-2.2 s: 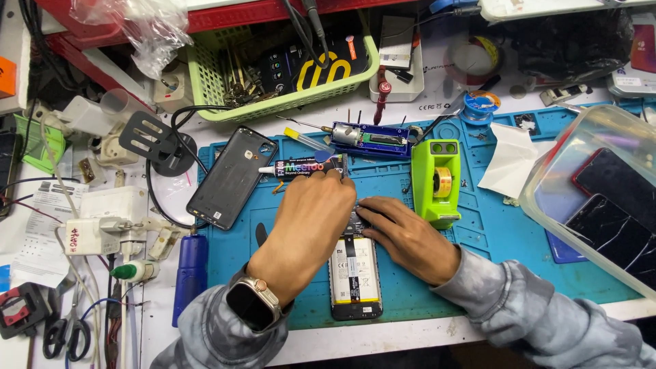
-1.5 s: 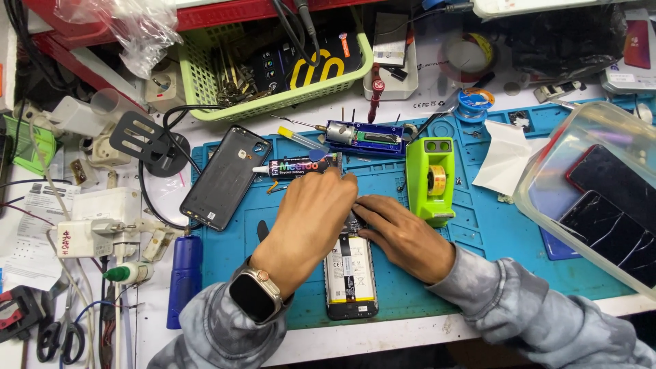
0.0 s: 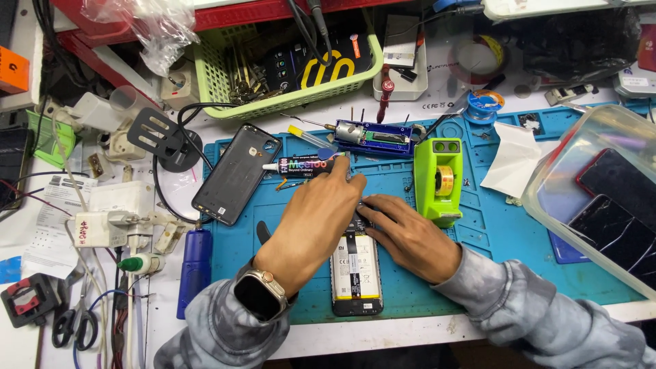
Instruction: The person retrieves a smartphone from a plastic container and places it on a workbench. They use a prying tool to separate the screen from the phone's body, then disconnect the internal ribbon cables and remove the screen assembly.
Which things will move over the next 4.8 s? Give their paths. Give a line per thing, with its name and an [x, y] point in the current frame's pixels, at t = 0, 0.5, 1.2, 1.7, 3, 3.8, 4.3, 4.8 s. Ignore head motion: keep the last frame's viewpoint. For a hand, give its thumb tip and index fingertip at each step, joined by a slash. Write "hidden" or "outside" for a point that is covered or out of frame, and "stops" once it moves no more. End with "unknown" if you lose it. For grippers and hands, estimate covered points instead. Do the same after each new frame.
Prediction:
small precision screwdriver: hidden hidden hidden [335, 171] hidden [371, 197] [379, 201] [377, 196]
left hand: [328, 203]/[352, 184] [338, 209]/[353, 193] [332, 203]/[349, 186] [317, 209]/[323, 203] [338, 215]/[351, 209] [349, 221]/[373, 209] [362, 225]/[380, 210] [358, 229]/[378, 202]
right hand: [370, 227]/[358, 211] [369, 226]/[357, 211] [366, 227]/[353, 210] [366, 226]/[361, 209] [375, 229]/[361, 204] [366, 242]/[366, 208] stops

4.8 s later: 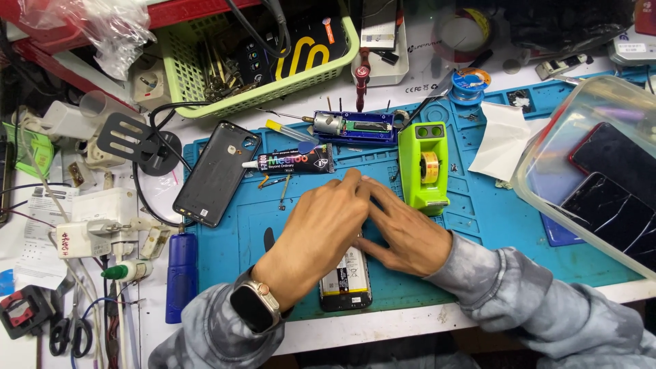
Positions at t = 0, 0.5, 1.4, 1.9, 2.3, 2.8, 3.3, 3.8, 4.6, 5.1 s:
small precision screwdriver: [358, 189] hidden hidden hidden hidden hidden hidden hidden [328, 171] hidden
left hand: [340, 224]/[358, 195] [337, 229]/[350, 207] [325, 228]/[348, 204] [351, 232]/[351, 204] [339, 241]/[365, 209] [326, 234]/[355, 209] [305, 218]/[326, 201] [307, 223]/[332, 203] [321, 190]/[332, 188] [325, 195]/[342, 188]
right hand: [352, 241]/[347, 198] [357, 241]/[353, 196] [351, 226]/[343, 199] [348, 242]/[342, 199] [350, 241]/[346, 205] [362, 227]/[344, 203] [361, 220]/[349, 205] [360, 211]/[359, 215] [358, 219]/[353, 195] [356, 220]/[354, 195]

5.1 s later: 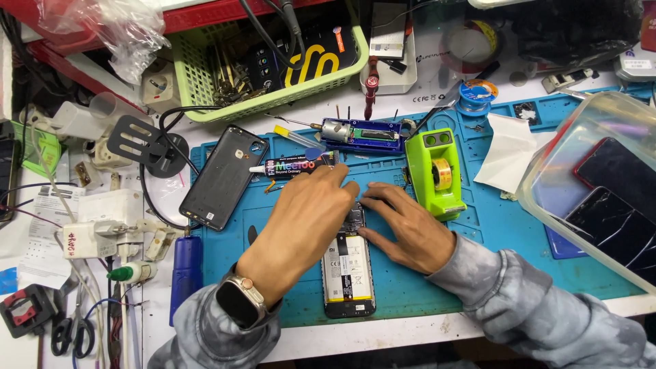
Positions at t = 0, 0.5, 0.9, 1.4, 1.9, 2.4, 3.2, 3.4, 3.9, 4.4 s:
left hand: [332, 202]/[348, 197] [326, 208]/[348, 190] [328, 202]/[339, 191] [351, 193]/[340, 186] [333, 214]/[353, 197] [321, 217]/[348, 195] [322, 208]/[331, 202] [332, 211]/[343, 204] [332, 217]/[346, 200] [329, 209]/[339, 196]
right hand: [361, 228]/[360, 203] [359, 227]/[350, 202] [357, 229]/[358, 196] [361, 228]/[369, 205] [360, 231]/[370, 211] [361, 228]/[371, 216] [364, 219]/[358, 204] [365, 217]/[360, 212] [366, 216]/[366, 215] [363, 218]/[361, 207]

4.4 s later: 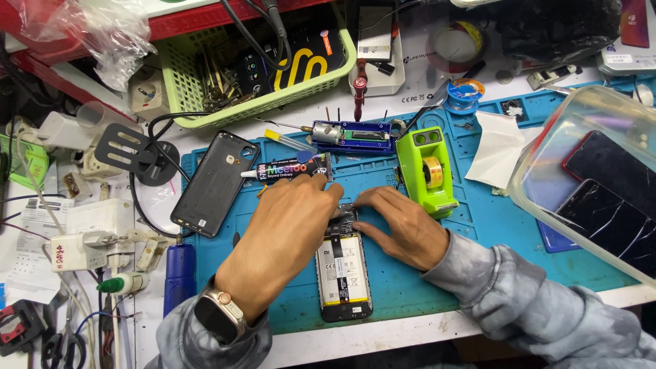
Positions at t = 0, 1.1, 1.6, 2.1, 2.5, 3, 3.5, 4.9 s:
left hand: [321, 210]/[331, 197] [342, 195]/[354, 188] [343, 201]/[355, 194] [338, 213]/[355, 197] [335, 203]/[346, 194] [323, 216]/[350, 195] [324, 214]/[349, 195] [318, 203]/[336, 193]
right hand: [356, 219]/[354, 208] [355, 223]/[361, 219] [355, 222]/[361, 218] [353, 224]/[362, 220] [355, 223]/[361, 219] [355, 224]/[360, 220] [355, 224]/[361, 220] [358, 219]/[356, 210]

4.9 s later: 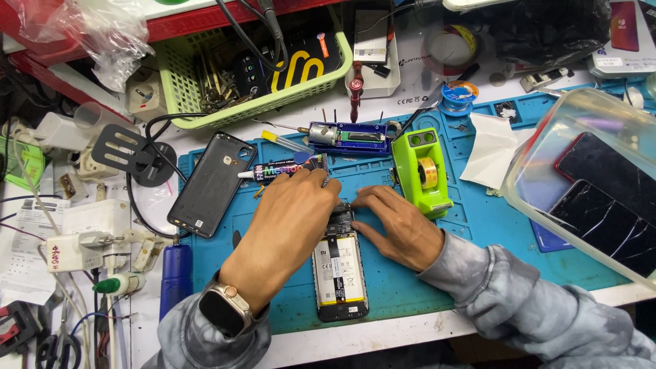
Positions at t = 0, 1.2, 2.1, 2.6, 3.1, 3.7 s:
left hand: [315, 203]/[333, 193] [335, 210]/[347, 200] [339, 207]/[350, 197] [333, 218]/[350, 195] [332, 213]/[342, 199] [323, 211]/[338, 199]

